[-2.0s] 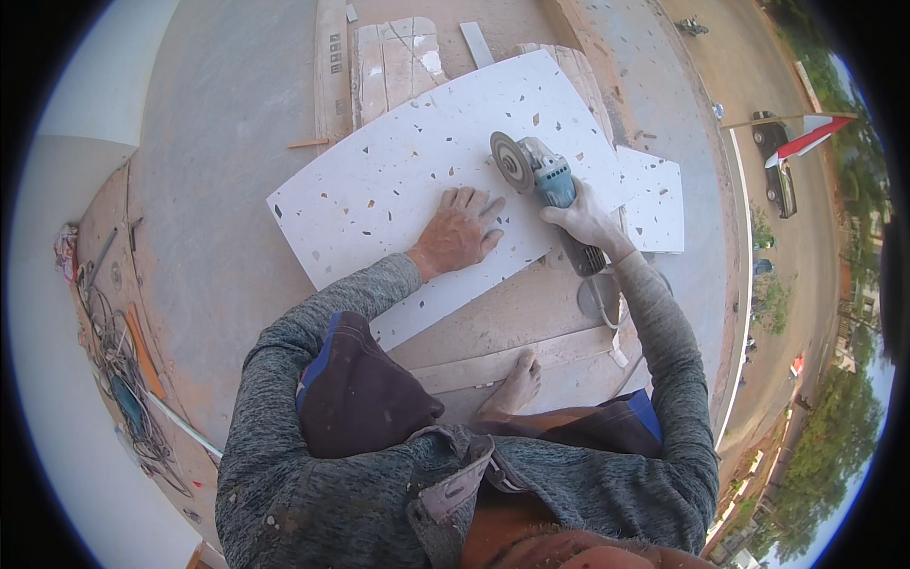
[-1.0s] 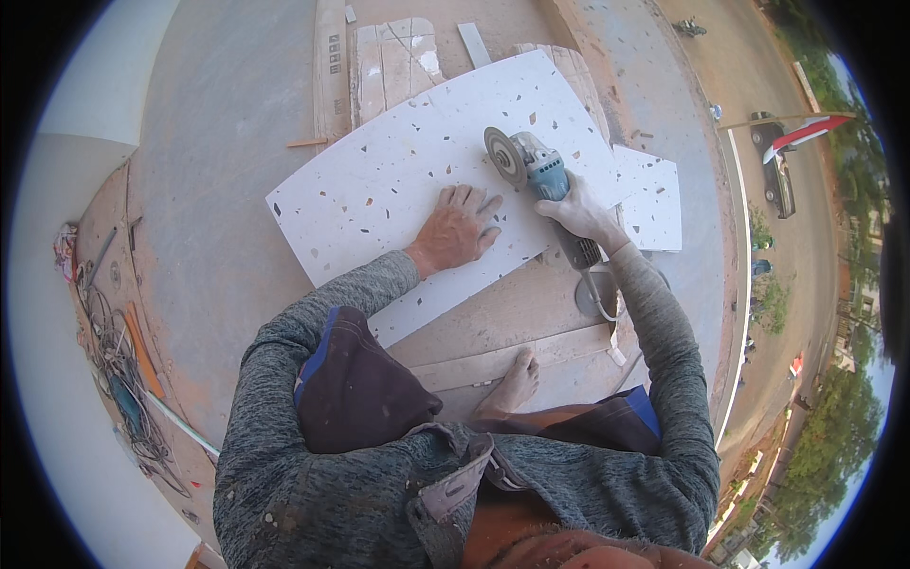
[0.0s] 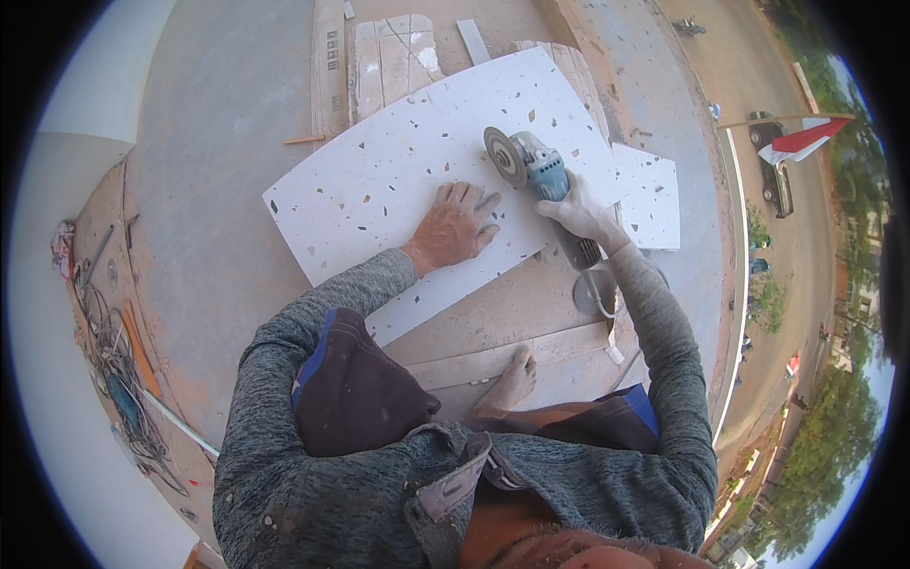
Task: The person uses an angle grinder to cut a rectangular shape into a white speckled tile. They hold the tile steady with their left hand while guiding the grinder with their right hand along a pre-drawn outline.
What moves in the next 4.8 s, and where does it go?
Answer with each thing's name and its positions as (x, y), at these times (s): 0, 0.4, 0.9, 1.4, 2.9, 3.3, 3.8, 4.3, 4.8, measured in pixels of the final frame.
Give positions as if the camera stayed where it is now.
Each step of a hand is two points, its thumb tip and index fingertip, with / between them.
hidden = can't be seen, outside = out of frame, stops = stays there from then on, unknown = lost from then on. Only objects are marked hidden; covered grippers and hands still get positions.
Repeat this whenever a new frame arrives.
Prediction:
teal angle grinder: (547, 182) (550, 185) (550, 188) (550, 190) (548, 188) (547, 188) (576, 185) (607, 200) (623, 214)
left hand: (495, 230)/(494, 196) (494, 231)/(494, 196) (495, 231)/(495, 196) (495, 230)/(494, 196) (495, 231)/(494, 196) (495, 230)/(496, 196) (495, 229)/(494, 197) (361, 138)/(330, 121) (315, 188)/(304, 209)
right hand: (542, 207)/(549, 182) (543, 210)/(550, 185) (544, 213)/(550, 187) (546, 214)/(551, 185) (544, 214)/(553, 188) (543, 213)/(552, 188) (564, 209)/(570, 188) (590, 220)/(597, 204) (606, 230)/(609, 218)

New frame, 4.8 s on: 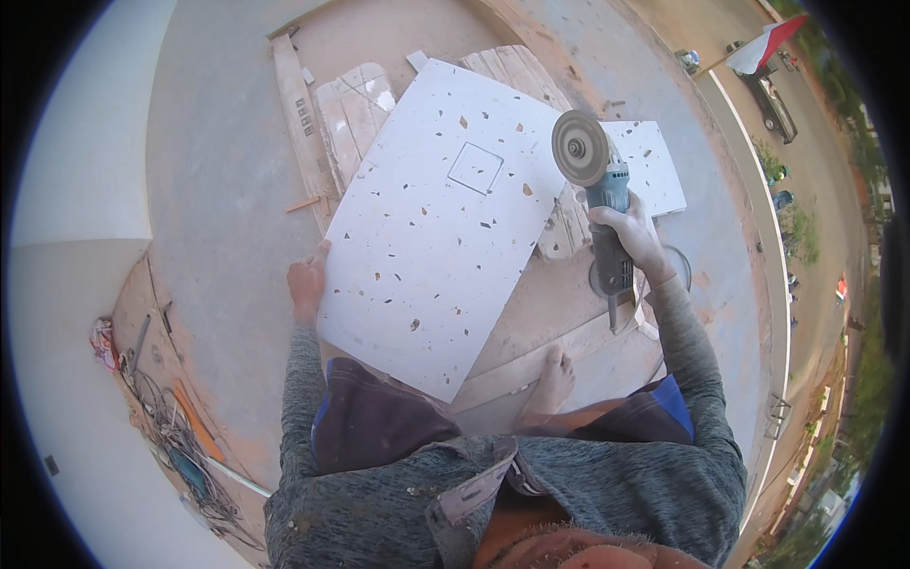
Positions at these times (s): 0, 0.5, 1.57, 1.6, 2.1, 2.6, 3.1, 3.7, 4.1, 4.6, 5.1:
teal angle grinder: (607, 189) (598, 172) (488, 173) (488, 173) (487, 174) (486, 173) (486, 172) (483, 169) (482, 165) (477, 161) (478, 158)
left hand: (323, 245)/(319, 267) (407, 310)/(410, 311) (495, 257)/(488, 248) (497, 257)/(489, 247) (505, 259)/(499, 239) (506, 260)/(498, 236) (507, 261)/(496, 231) (507, 262)/(497, 234) (509, 263)/(487, 231) stops
right hand: (594, 210)/(596, 198) (584, 195)/(585, 182) (475, 200)/(488, 181) (476, 200)/(488, 182) (474, 201)/(488, 185) (474, 200)/(489, 185) (473, 199)/(487, 183) (471, 195)/(486, 180) (469, 192)/(486, 177) (466, 188)/(483, 174) (465, 183)/(483, 169)

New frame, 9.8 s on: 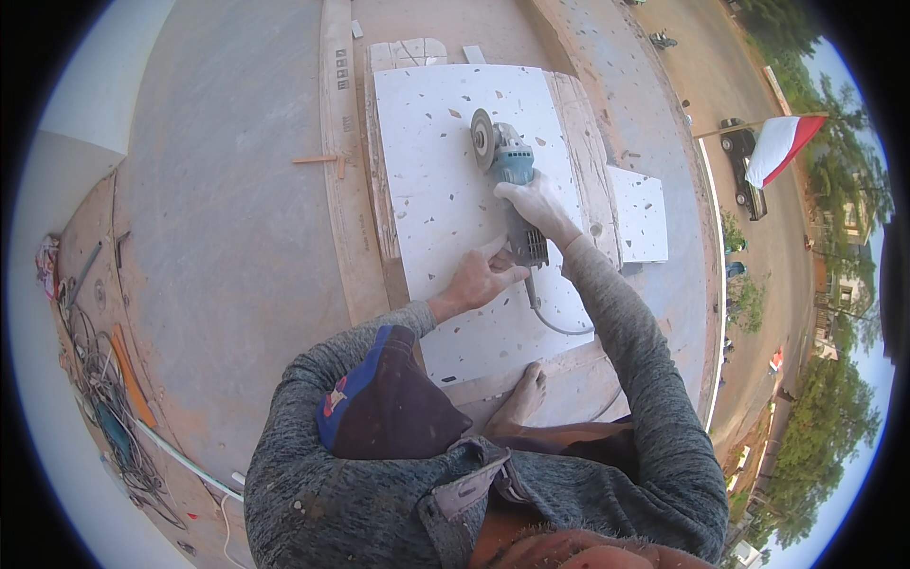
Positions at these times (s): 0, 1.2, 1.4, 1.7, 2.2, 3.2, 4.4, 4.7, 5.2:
teal angle grinder: (513, 169) (518, 170) (538, 163) (574, 157) (554, 185) (555, 184) (553, 179) (553, 176) (551, 171)
left hand: (522, 272)/(514, 235) (523, 271)/(514, 231) (511, 261)/(496, 229) (467, 244)/(449, 219) (451, 242)/(438, 218) (453, 243)/(443, 220) (456, 246)/(447, 220) stops
right hand: (500, 191)/(513, 185) (506, 189)/(515, 187) (524, 182)/(530, 179) (559, 175)/(565, 169) (542, 203)/(549, 192) (542, 203)/(548, 194) (542, 197)/(548, 189) stops

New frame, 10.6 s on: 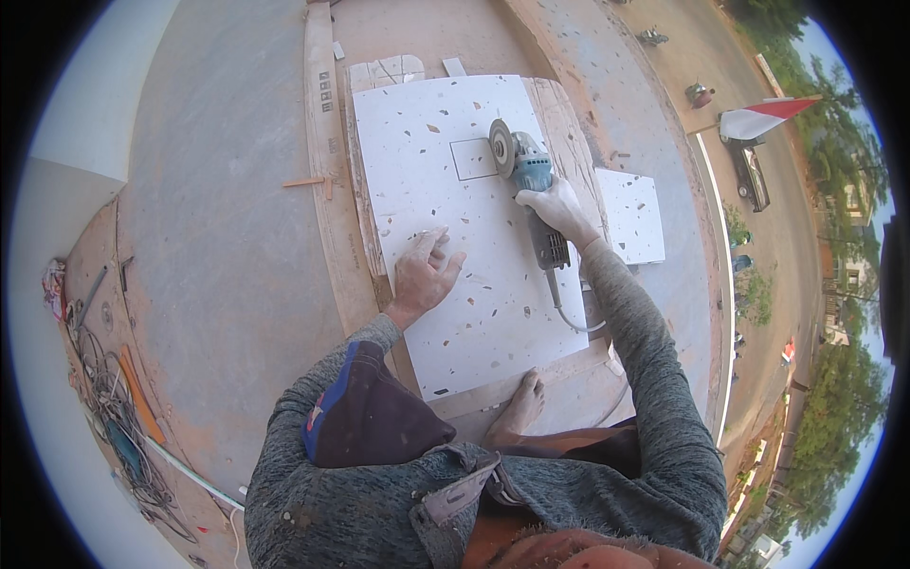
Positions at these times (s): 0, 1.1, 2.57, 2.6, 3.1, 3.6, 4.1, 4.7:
teal angle grinder: (533, 178) (532, 176) (645, 238) (645, 239) (636, 257) (611, 257) (552, 256) (547, 247)
large white speckled tile: (466, 225) (466, 225) (431, 225) (429, 224) (430, 211) (426, 205) stops
left hand: (459, 257)/(445, 228) (460, 256)/(446, 228) (320, 235)/(319, 245) (319, 232)/(317, 240) (334, 175)/(318, 174) (356, 102)/(339, 104) (345, 109)/(328, 106) (357, 128)/(339, 115)
right hand: (523, 199)/(533, 191) (523, 197)/(533, 193) (633, 251)/(633, 239) (632, 252)/(633, 241) (625, 268)/(624, 257) (598, 269)/(599, 256) (540, 273)/(546, 258) (533, 265)/(542, 250)

